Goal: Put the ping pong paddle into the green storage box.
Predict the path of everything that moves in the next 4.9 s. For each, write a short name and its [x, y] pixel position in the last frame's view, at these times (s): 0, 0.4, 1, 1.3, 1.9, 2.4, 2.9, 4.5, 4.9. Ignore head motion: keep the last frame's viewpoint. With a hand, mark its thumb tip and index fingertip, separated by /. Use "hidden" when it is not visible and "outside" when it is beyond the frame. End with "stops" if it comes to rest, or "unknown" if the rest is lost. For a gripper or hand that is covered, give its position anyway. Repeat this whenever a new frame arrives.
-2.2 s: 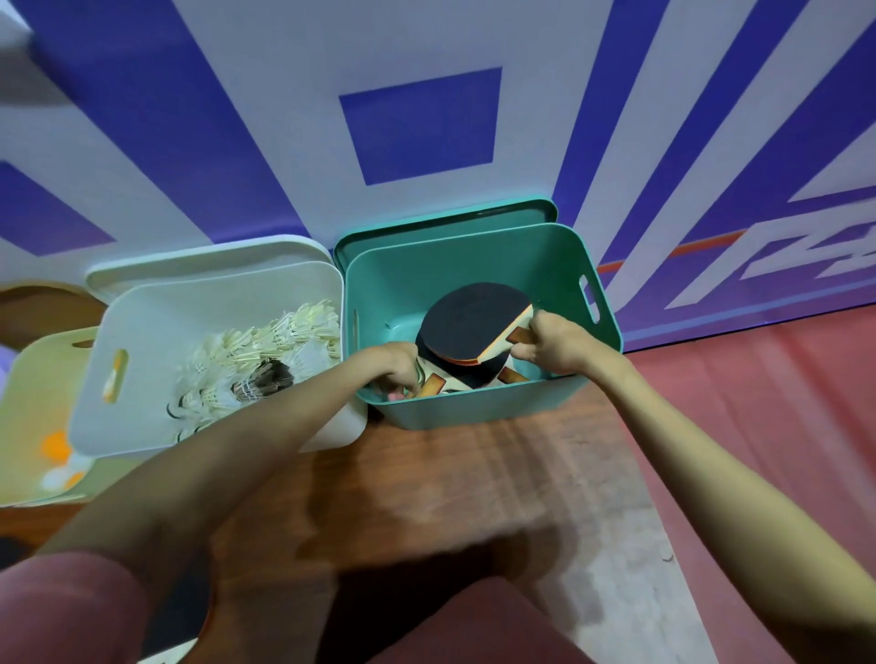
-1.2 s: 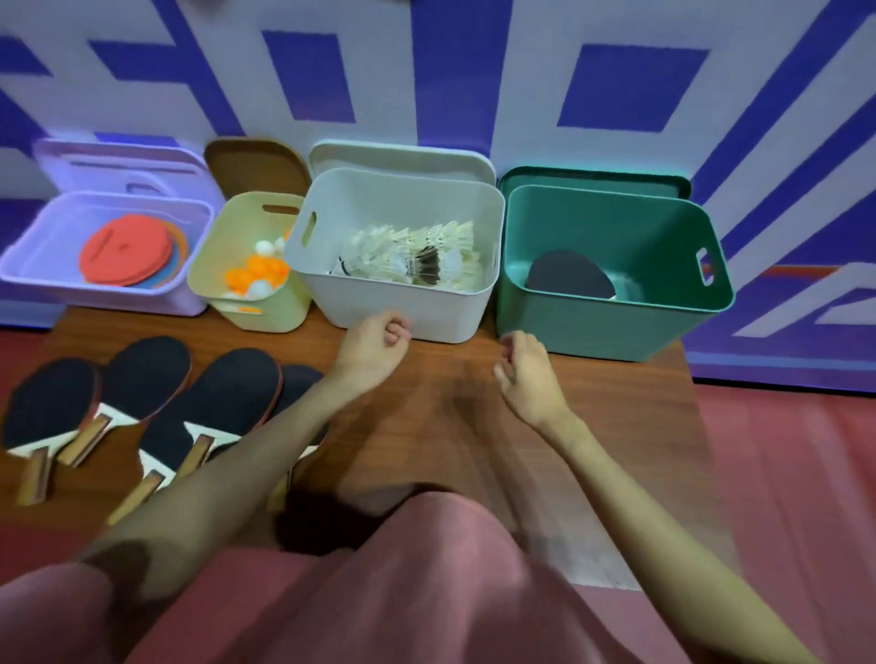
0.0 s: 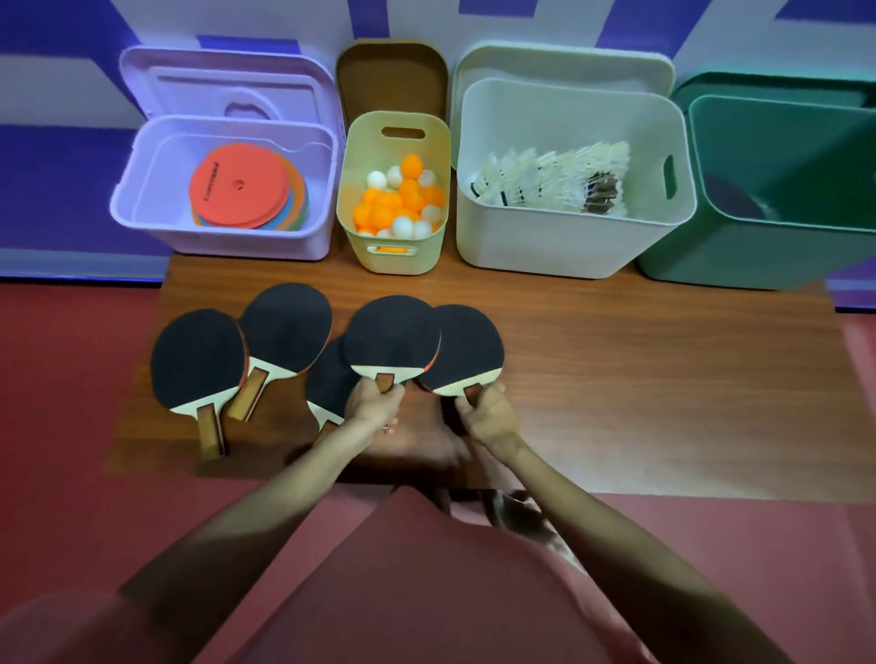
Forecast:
black ping pong paddle: [391, 342] [511, 330] [835, 237] outside [819, 182] [790, 210] [771, 215] hidden hidden
black ping pong paddle: [464, 353] [598, 359] outside outside outside [808, 182] [768, 194] hidden hidden
left hand: [395, 389]/[396, 399] [476, 379]/[458, 372] [717, 296]/[697, 284] [772, 213]/[758, 206] [740, 218]/[747, 214] [731, 220]/[724, 219] [747, 171]/[742, 169] [237, 425]/[194, 414] [222, 407]/[188, 422]
right hand: [457, 395]/[476, 398] [597, 404]/[624, 407] outside outside outside [831, 208]/[866, 211] [801, 219]/[811, 230] unknown

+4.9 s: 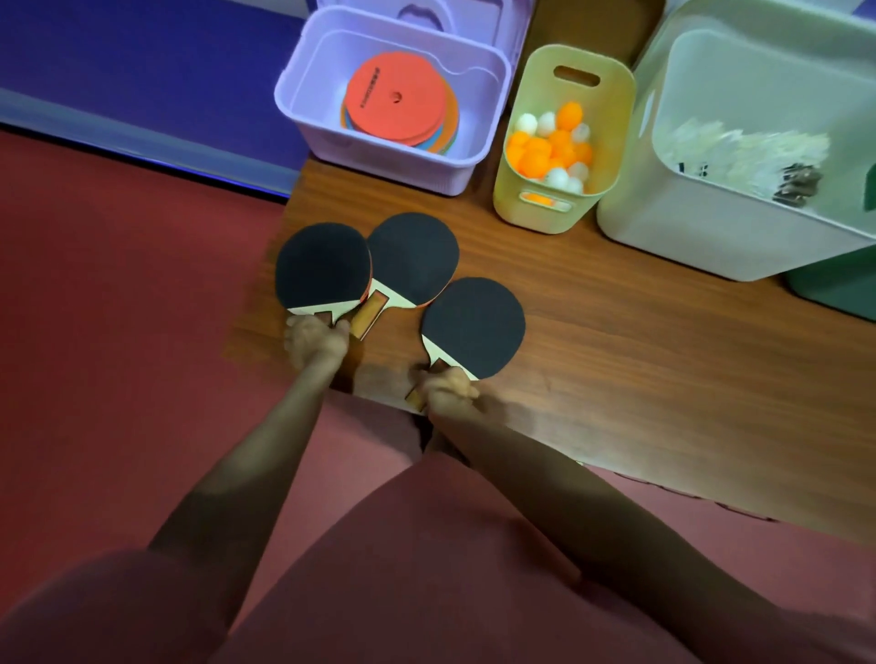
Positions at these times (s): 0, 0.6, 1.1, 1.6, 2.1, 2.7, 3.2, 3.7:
black ping pong paddle: [323, 274] [471, 261] [748, 301] outside outside outside outside hidden
black ping pong paddle: hidden [607, 325] outside outside outside outside outside outside
left hand: [344, 322]/[307, 329] [455, 319]/[432, 316] [679, 348]/[655, 334] outside outside outside outside outside

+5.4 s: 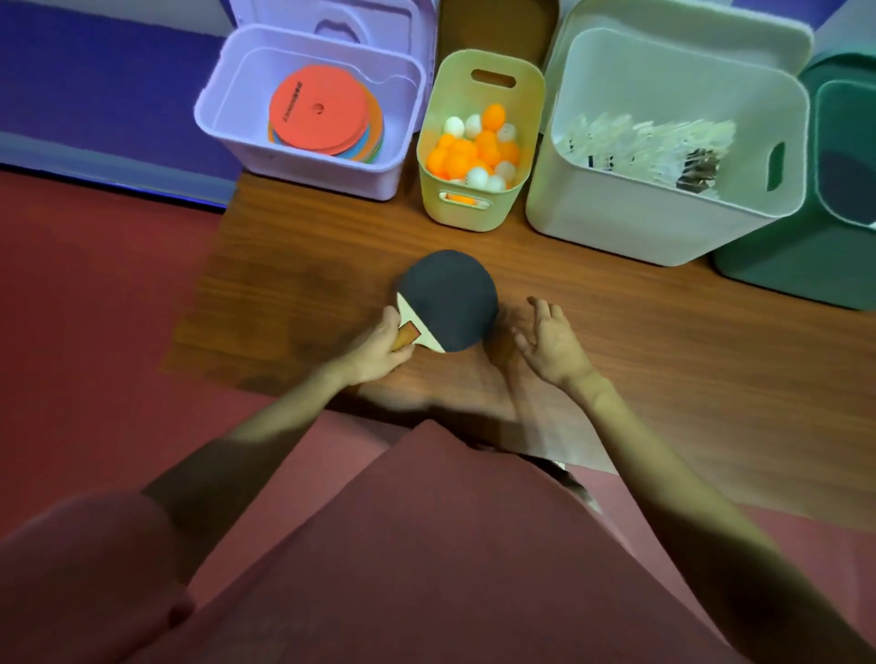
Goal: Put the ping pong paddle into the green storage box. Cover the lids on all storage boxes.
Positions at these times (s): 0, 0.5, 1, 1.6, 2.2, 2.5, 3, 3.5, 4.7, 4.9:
black ping pong paddle: hidden [647, 310] outside outside [855, 191] [865, 190] [865, 190] [865, 190] hidden hidden
green box lid: [840, 66] [840, 66] [840, 66] [840, 66] [840, 66] [864, 96] [845, 104] outside outside outside
right hand: [514, 332]/[532, 301] [723, 334]/[728, 307] outside outside outside outside outside outside outside outside

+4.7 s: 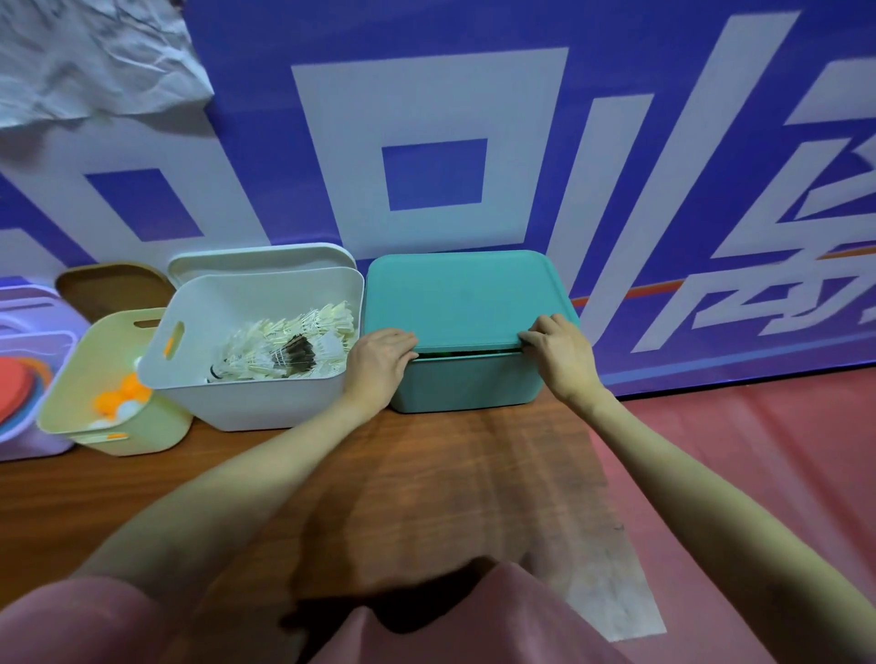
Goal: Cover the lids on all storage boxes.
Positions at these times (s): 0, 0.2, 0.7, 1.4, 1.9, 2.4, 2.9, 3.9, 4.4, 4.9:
white box lid: [260, 259] [260, 259] [260, 259] [260, 259] [260, 259] [260, 259] [260, 259] [240, 259] [241, 253] [209, 242]
left hand: [408, 361]/[413, 348] [405, 356]/[409, 345] [410, 353]/[408, 344] [410, 343]/[411, 334] [406, 360]/[405, 351] [390, 360]/[378, 346] [384, 358]/[378, 339] [179, 266]/[183, 242] [159, 266]/[175, 250] [122, 230]/[126, 219]
right hand: [537, 350]/[531, 350] [532, 346]/[530, 350] [558, 318]/[570, 312] [570, 322]/[571, 310] [559, 328]/[573, 306] [431, 318]/[432, 295] [391, 299]/[392, 285] [287, 253]/[285, 240] [291, 229]/[288, 228] [274, 206]/[270, 207]

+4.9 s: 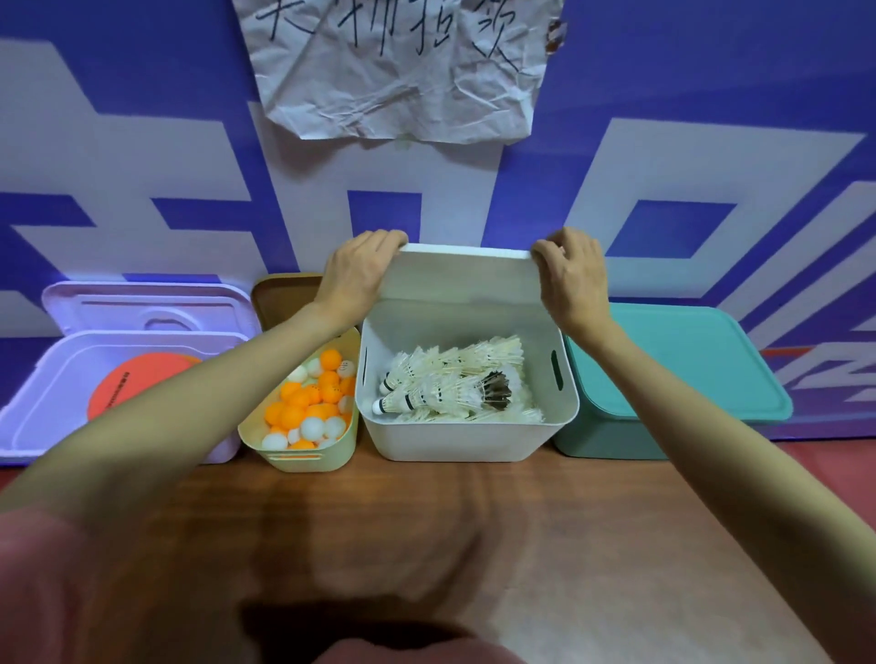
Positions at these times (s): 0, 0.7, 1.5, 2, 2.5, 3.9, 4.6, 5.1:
white box lid: [463, 275] [469, 358] stops
brown box lid: [287, 298] [287, 298] [287, 298] [287, 298] [287, 298] [287, 298] [300, 298] [306, 289]
left hand: [392, 255]/[398, 245] [386, 415]/[393, 395] [383, 420]/[380, 393] [373, 382]/[375, 368] [369, 398]/[363, 378] [285, 349]/[270, 329] [224, 284]/[230, 274] [248, 272]/[257, 265]
right hand: [551, 251]/[546, 251] [545, 429]/[517, 395] [559, 403]/[569, 415] [563, 403]/[564, 416] [557, 409]/[561, 430] [429, 361]/[440, 330] [334, 294]/[330, 280] [343, 270]/[340, 259]

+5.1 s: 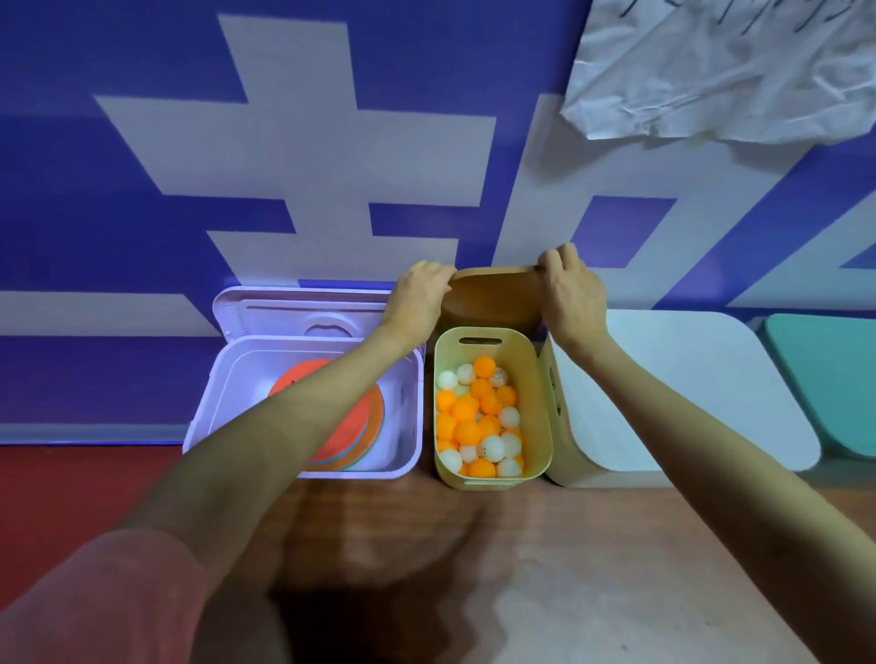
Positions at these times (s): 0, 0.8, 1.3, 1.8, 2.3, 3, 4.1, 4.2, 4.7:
brown box lid: [493, 298] [500, 389] [492, 400] [493, 401] [492, 402] [495, 409] [474, 388] stops
left hand: [447, 282]/[452, 273] [438, 427]/[455, 406] [437, 460]/[445, 445] [435, 468]/[455, 456] [428, 460]/[447, 455] [461, 481]/[440, 476] [225, 303]/[226, 282] [227, 300]/[228, 290] [180, 281]/[188, 277]
right hand: [550, 282]/[549, 270] [550, 441]/[535, 401] [535, 475]/[525, 441] [538, 493]/[534, 452] [549, 492]/[529, 458] [514, 477]/[530, 487] [401, 336]/[389, 315] [393, 316]/[391, 303] [374, 287]/[373, 283]

